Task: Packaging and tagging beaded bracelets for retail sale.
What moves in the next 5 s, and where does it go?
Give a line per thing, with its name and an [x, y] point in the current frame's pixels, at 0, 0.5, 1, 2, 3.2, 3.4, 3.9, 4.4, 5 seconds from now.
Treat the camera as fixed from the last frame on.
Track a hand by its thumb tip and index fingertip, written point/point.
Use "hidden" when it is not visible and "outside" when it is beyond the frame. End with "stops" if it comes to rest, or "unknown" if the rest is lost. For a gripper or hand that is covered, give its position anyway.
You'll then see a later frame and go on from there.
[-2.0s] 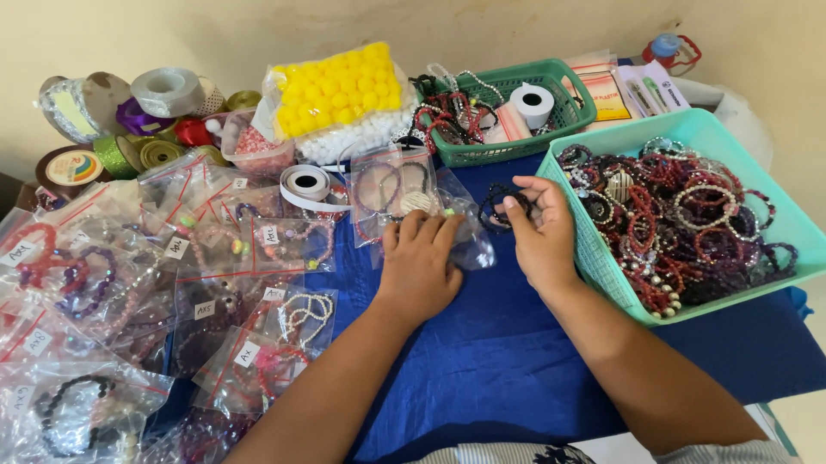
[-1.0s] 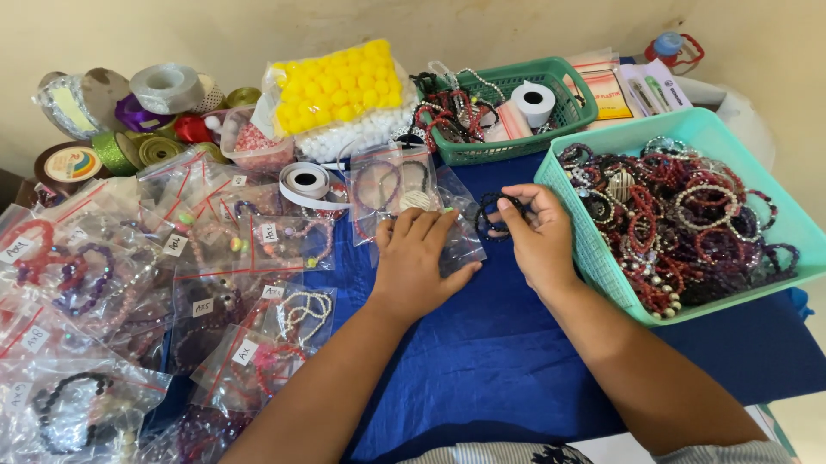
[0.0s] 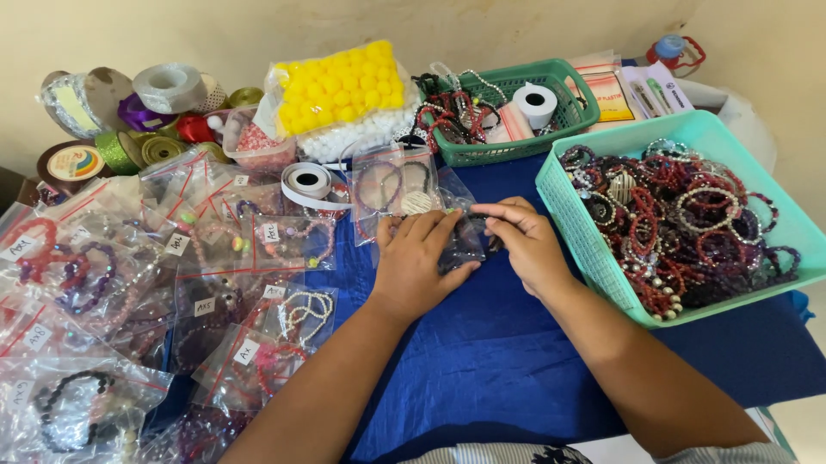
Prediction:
black beaded bracelet: [480, 237] [485, 240] [472, 248] [451, 263] [460, 285] [459, 286] [475, 281] [478, 285] [469, 287]
small clear zip bag: [461, 247] [467, 286] [454, 277] [447, 272] [461, 274] [461, 276] [475, 269] [478, 274] [470, 275]
left hand: [475, 268]/[458, 213] [469, 252]/[464, 224] [450, 234]/[457, 231] [443, 224]/[450, 223] [459, 238]/[463, 235] [459, 238]/[461, 236] [455, 238]/[459, 234] [456, 238]/[461, 238] [460, 240]/[462, 240]
right hand: [487, 223]/[475, 210] [481, 227]/[485, 216] [475, 234]/[472, 226] [462, 254]/[464, 245] [475, 233]/[481, 208] [475, 233]/[483, 210] [478, 232]/[493, 191] stops

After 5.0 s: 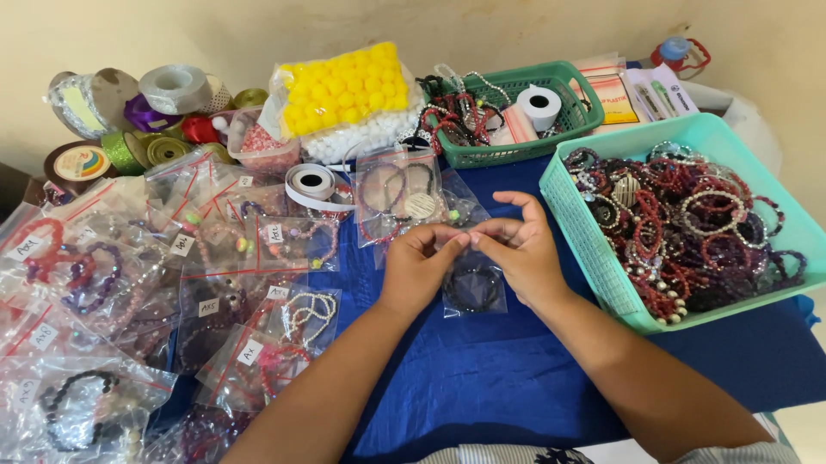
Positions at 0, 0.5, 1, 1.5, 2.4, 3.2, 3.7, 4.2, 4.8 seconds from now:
black beaded bracelet: [472, 286] [471, 278] [470, 270] [429, 220] [392, 188] hidden hidden [390, 200] [390, 200]
small clear zip bag: [474, 275] [471, 267] [469, 257] [419, 204] [388, 185] [386, 199] stops
white label roll with loose strip: [311, 183] [311, 183] [311, 183] [311, 183] [311, 183] [315, 180] [319, 180] [305, 160] [334, 191]
left hand: [463, 239]/[465, 240] [453, 232]/[461, 230] [450, 231]/[456, 220] [419, 202]/[415, 177] [382, 195]/[378, 156] [308, 193]/[297, 181] [302, 187]/[300, 181] [289, 171]/[288, 157] [315, 204]/[313, 187]
right hand: [478, 236]/[496, 197] [486, 227]/[496, 195] [493, 220]/[496, 192] [450, 218]/[467, 185] [407, 189]/[405, 173] [333, 193]/[319, 175] [335, 187]/[315, 174] [313, 170]/[302, 147] [364, 188]/[356, 178]

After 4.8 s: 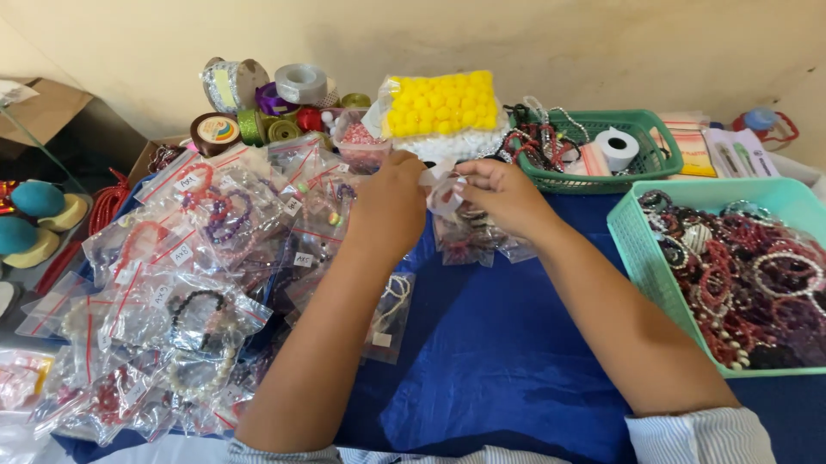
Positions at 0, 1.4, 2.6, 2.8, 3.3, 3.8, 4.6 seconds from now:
white label roll with loose strip: [431, 184] [491, 270] [497, 277] [499, 277] [501, 286] [502, 296] [502, 296]
left hand: [421, 190]/[421, 176] [487, 295]/[492, 278] [507, 307]/[509, 281] [506, 308]/[509, 290] [517, 316]/[509, 287] [534, 250]/[534, 243] [530, 248]/[537, 245]
right hand: [457, 187]/[450, 177] [590, 255]/[578, 230] [530, 297]/[536, 293] [543, 265]/[542, 253] [570, 252]/[562, 243] [597, 246]/[609, 216] [523, 327]/[531, 307]

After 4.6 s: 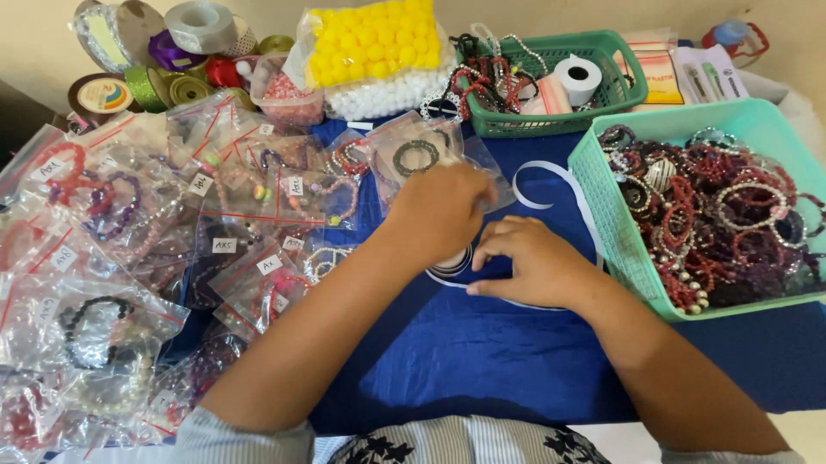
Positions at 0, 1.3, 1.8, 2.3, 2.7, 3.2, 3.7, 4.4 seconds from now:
white label roll with loose strip: [450, 260] [421, 245] [426, 247] [425, 246] [421, 250] [426, 257] stops
left hand: [478, 207]/[485, 202] [434, 261]/[443, 234] [441, 252]/[440, 250] [435, 278]/[427, 246] [418, 287]/[428, 232] [429, 282]/[442, 258] [425, 284]/[439, 252] [417, 286]/[419, 264]
right hand: [474, 295]/[482, 272] [470, 243]/[463, 237] [460, 252]/[461, 246] [461, 257]/[460, 247] [449, 273]/[449, 267] [463, 271]/[467, 264] [474, 256]/[481, 253] [487, 240]/[492, 234]

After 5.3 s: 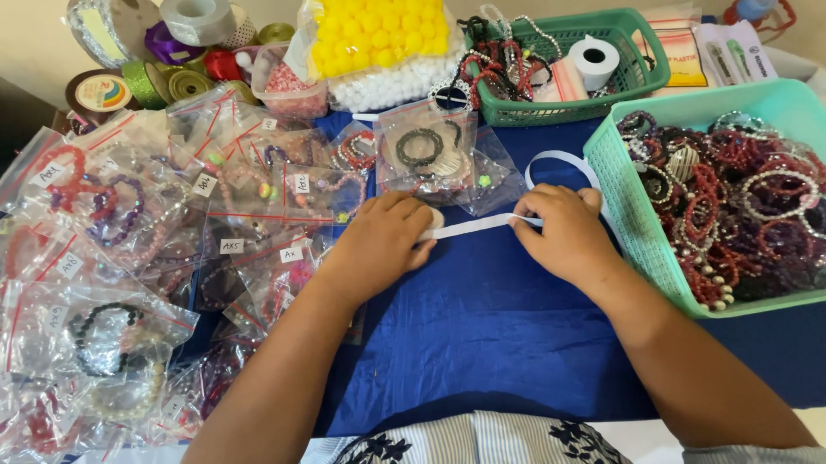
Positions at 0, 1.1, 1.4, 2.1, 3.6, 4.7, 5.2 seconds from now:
white label roll with loose strip: [426, 223] [396, 232] [396, 234] [397, 239] [397, 239] hidden [387, 226]
black marker with white cap: [377, 117] hidden hidden hidden [410, 126] [512, 208] [500, 198]
left hand: [430, 248]/[427, 221] [455, 255]/[452, 254] [459, 250]/[449, 241] [370, 126]/[372, 121] [390, 141]/[397, 134] [457, 240]/[449, 226] [458, 241]/[451, 228]
right hand: [511, 225]/[522, 223] [488, 253]/[490, 242] [480, 250]/[477, 229] [399, 113]/[398, 112] [410, 136]/[411, 125] [514, 190]/[499, 172] [535, 174]/[526, 164]

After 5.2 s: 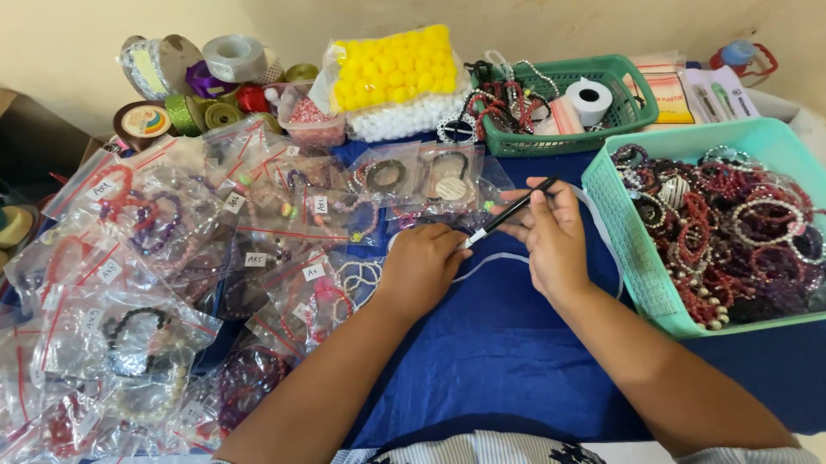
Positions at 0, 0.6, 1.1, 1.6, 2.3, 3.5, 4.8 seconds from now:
black marker with white cap: [508, 213] [498, 212] [519, 244] [507, 261] [506, 258] [537, 238] [548, 245]
left hand: [469, 254]/[462, 242] [471, 254]/[461, 238] [462, 268]/[458, 266] [458, 258]/[455, 257] [462, 271]/[456, 264] [464, 271]/[456, 264] [462, 268]/[459, 254]
right hand: [540, 192]/[532, 183] [511, 202]/[522, 185] [508, 217]/[517, 201] [480, 258]/[491, 247] [488, 258]/[487, 242] [492, 253]/[486, 250] [493, 240]/[497, 231]

